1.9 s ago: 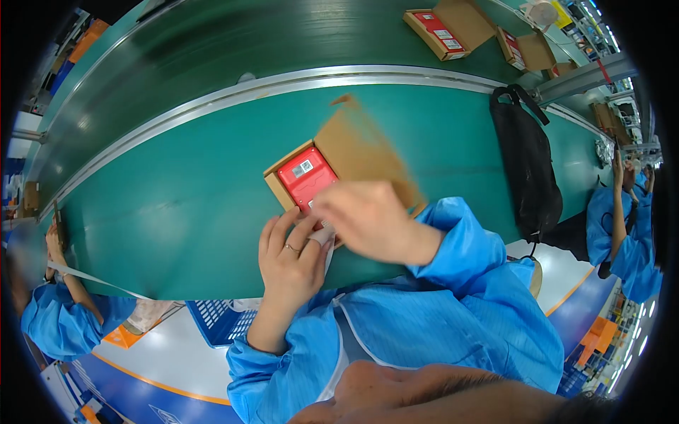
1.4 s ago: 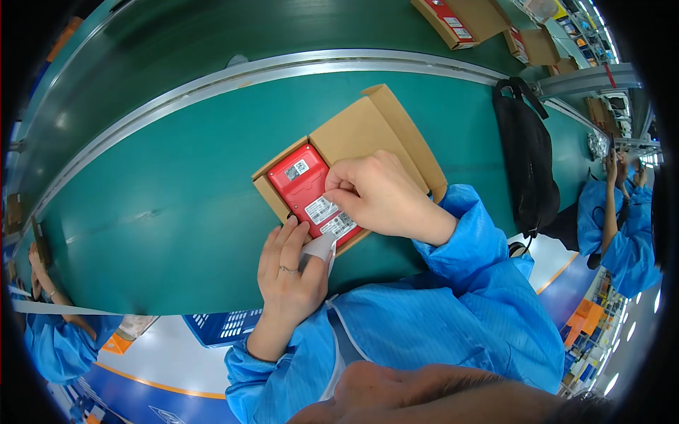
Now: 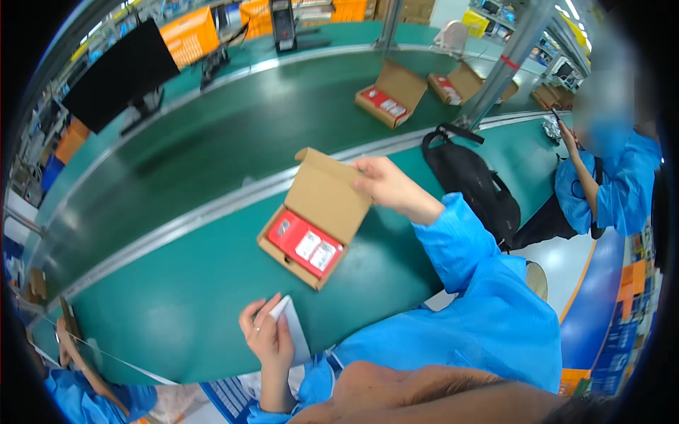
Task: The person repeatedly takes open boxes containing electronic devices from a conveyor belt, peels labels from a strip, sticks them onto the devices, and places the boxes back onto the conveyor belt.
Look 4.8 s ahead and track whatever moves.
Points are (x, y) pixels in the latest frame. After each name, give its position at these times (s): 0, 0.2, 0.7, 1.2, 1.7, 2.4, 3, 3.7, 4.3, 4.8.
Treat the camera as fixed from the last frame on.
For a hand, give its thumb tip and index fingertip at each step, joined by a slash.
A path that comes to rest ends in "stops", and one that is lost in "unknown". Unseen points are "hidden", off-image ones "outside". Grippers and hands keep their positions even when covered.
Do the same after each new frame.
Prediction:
open cardboard box with red device: (312, 227) (310, 133) (380, 108) stops
long white label strip: (286, 315) (296, 316) (387, 273) hidden hidden (422, 327) (396, 266) (414, 285) (472, 235) (452, 295)
left hand: (283, 315)/(284, 307) (291, 314)/(293, 309) (388, 275)/(388, 268) (429, 284)/(426, 286) (475, 324)/(465, 322) (429, 309)/(428, 312) (394, 256)/(398, 250) (411, 300)/(409, 294) (483, 257)/(482, 268) (449, 319)/(448, 316)
right hand: (351, 179)/(341, 175) (354, 94)/(348, 96) (290, 152)/(286, 153) (328, 116)/(327, 119) (330, 48)/(333, 52) (339, 49)/(336, 51) (281, 160)/(281, 158) (312, 96)/(314, 101) (301, 157)/(305, 155) (385, 27)/(382, 29)

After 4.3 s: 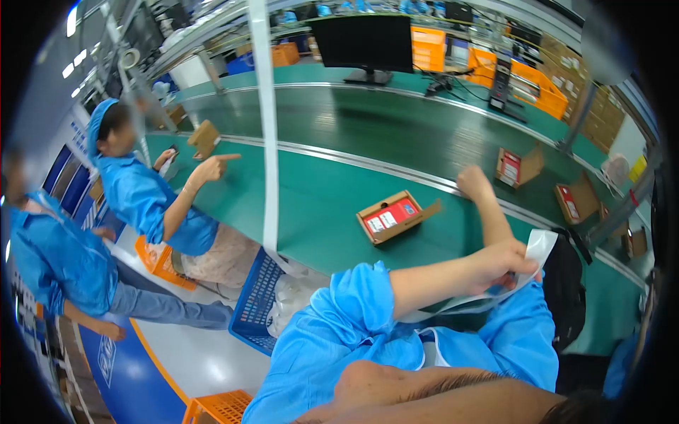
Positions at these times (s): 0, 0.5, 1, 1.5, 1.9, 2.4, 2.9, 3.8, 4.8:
open cardboard box with red device: (393, 216) (393, 216) (399, 217) (454, 238) (445, 246) stops
long white label strip: (539, 247) (501, 317) (394, 254) (266, 222) (383, 257) (408, 276) (408, 265) (405, 272) (404, 271)
left hand: (539, 265)/(535, 282) (487, 332)/(487, 335) (374, 278)/(382, 278) (240, 233)/(229, 182) (380, 264)/(374, 261) (397, 293)/(403, 289) (398, 271)/(398, 276) (410, 282)/(408, 274) (411, 279)/(410, 273)
right hand: (465, 182)/(468, 183) (557, 124)/(554, 124) (409, 256)/(410, 241) (482, 251)/(481, 241) (425, 297)/(433, 269) (420, 278)/(421, 263) (432, 269)/(431, 255) (417, 277)/(417, 270) (421, 273)/(423, 268)

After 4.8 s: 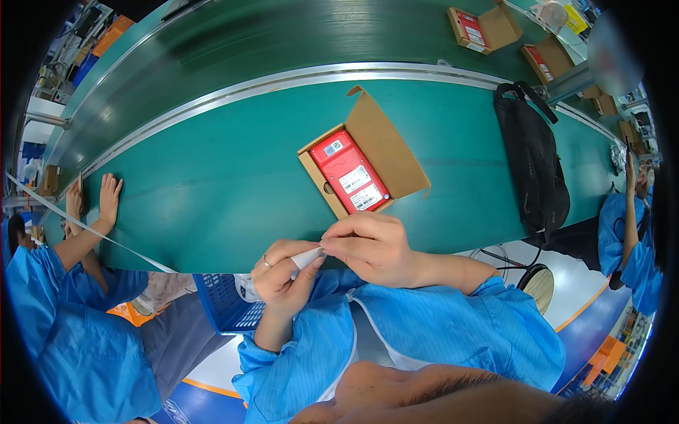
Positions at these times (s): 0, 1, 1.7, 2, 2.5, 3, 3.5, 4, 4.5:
open cardboard box with red device: (356, 166) (364, 157) (357, 156) (357, 155) (359, 153) (366, 157) (428, 2) stops
long white label strip: (307, 258) (348, 213) (345, 215) (345, 214) (349, 207) (317, 261) (302, 225) (325, 245) (329, 224)
left hand: (323, 257)/(317, 253) (349, 220)/(348, 207) (351, 218)/(346, 209) (351, 218)/(346, 208) (351, 209)/(344, 206) (347, 209)/(350, 201) (299, 207)/(309, 202) (330, 221)/(327, 216) (340, 226)/(340, 217)
right hand: (332, 250)/(330, 246) (369, 159)/(371, 157) (363, 167)/(366, 167) (363, 167)/(367, 167) (372, 183)/(369, 167) (422, 158)/(420, 137) (469, 19)/(469, 15) (338, 247)/(326, 220) (345, 226)/(340, 220)

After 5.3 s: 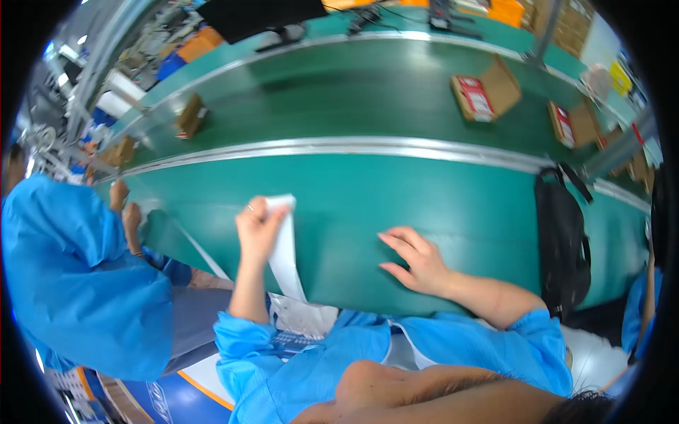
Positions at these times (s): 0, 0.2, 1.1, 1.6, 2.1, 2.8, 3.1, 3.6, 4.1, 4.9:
open cardboard box with red device: (191, 117) (191, 117) (203, 104) (236, 136) (236, 136) (358, 224) (398, 235) (402, 226) stops
long white label strip: (280, 209) (191, 172) (208, 121) (195, 236) (256, 242) (260, 239) (351, 286) (372, 274) (374, 271) (382, 267)
left hand: (284, 208)/(282, 206) (191, 159)/(189, 164) (206, 109)/(203, 118) (189, 235)/(192, 233) (257, 233)/(255, 238) (260, 233)/(259, 239) (355, 289)/(353, 286) (378, 280)/(376, 276) (376, 275)/(377, 263) (387, 272)/(384, 264)
right hand: (386, 268)/(382, 238) (381, 269)/(377, 235) (377, 272)/(371, 236) (321, 246)/(309, 224) (257, 185)/(250, 173) (376, 273)/(372, 269) (392, 294)/(396, 279) (389, 277)/(393, 267) (389, 299)/(386, 294) (403, 233)/(407, 233)

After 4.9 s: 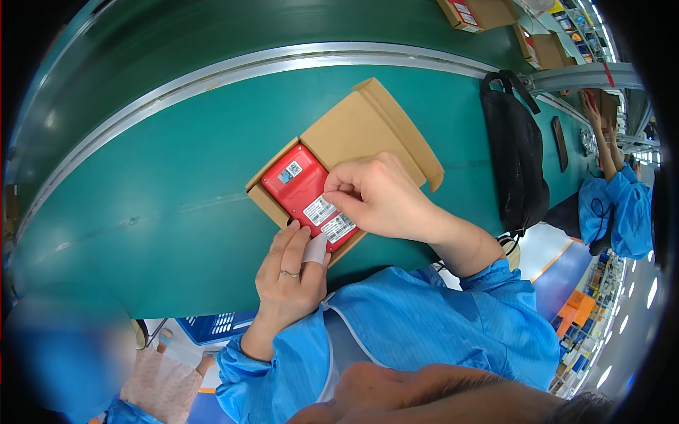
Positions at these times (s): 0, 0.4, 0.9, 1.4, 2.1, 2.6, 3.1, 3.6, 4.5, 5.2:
open cardboard box with red device: (325, 185) (327, 184) (326, 185) (392, 83) (513, 19) stops
long white label strip: (315, 249) (319, 246) (320, 242) (269, 279) (261, 247) (247, 221) hidden hidden hidden (63, 146)
left hand: (324, 252)/(316, 245) (327, 248)/(319, 241) (322, 251)/(314, 250) (262, 273)/(262, 279) (254, 239)/(254, 231) (238, 205)/(235, 210) (162, 146)/(158, 149) (161, 159)/(160, 163) (169, 103)/(163, 106) (29, 175)/(33, 165)
right hand: (331, 195)/(338, 193) (336, 191)/(340, 190) (393, 205)/(390, 185) (479, 68)/(470, 65) (252, 355)/(235, 345) (238, 360)/(217, 357) (202, 338)/(198, 342) (215, 354)/(207, 339) (129, 328)/(156, 296) (232, 373)/(199, 349)

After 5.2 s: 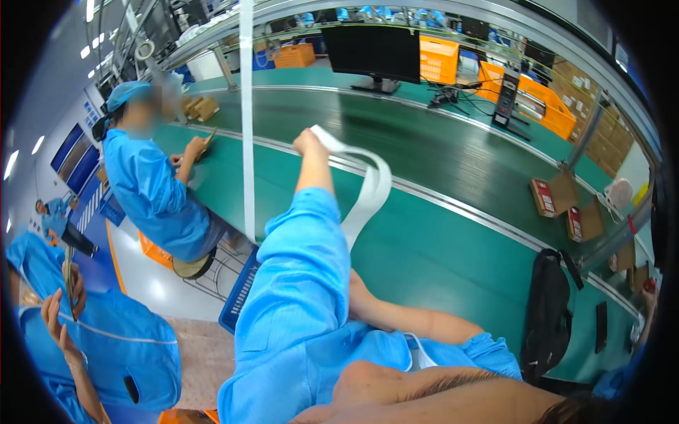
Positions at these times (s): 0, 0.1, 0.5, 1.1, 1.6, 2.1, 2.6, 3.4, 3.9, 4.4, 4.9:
long white label strip: (331, 142) (322, 154) (356, 207) (319, 146) (306, 111) (419, 323) (461, 353) (353, 248) (349, 235) stops
left hand: (308, 127)/(310, 127) (312, 136)/(312, 139) (353, 159)/(348, 154) (296, 133)/(298, 132) (281, 98)/(294, 86) (426, 319)/(425, 325) (470, 351)/(468, 351) (365, 228)/(371, 234) (349, 220)/(358, 221) stops
right hand: (323, 273)/(313, 258) (332, 280)/(321, 266) (310, 312)/(324, 305) (325, 254)/(327, 250) (325, 320)/(320, 321) (474, 202)/(476, 200) (501, 206)/(501, 210) (430, 212)/(431, 211) (426, 212)/(427, 211) (440, 209)/(436, 207) (432, 214)/(429, 214)

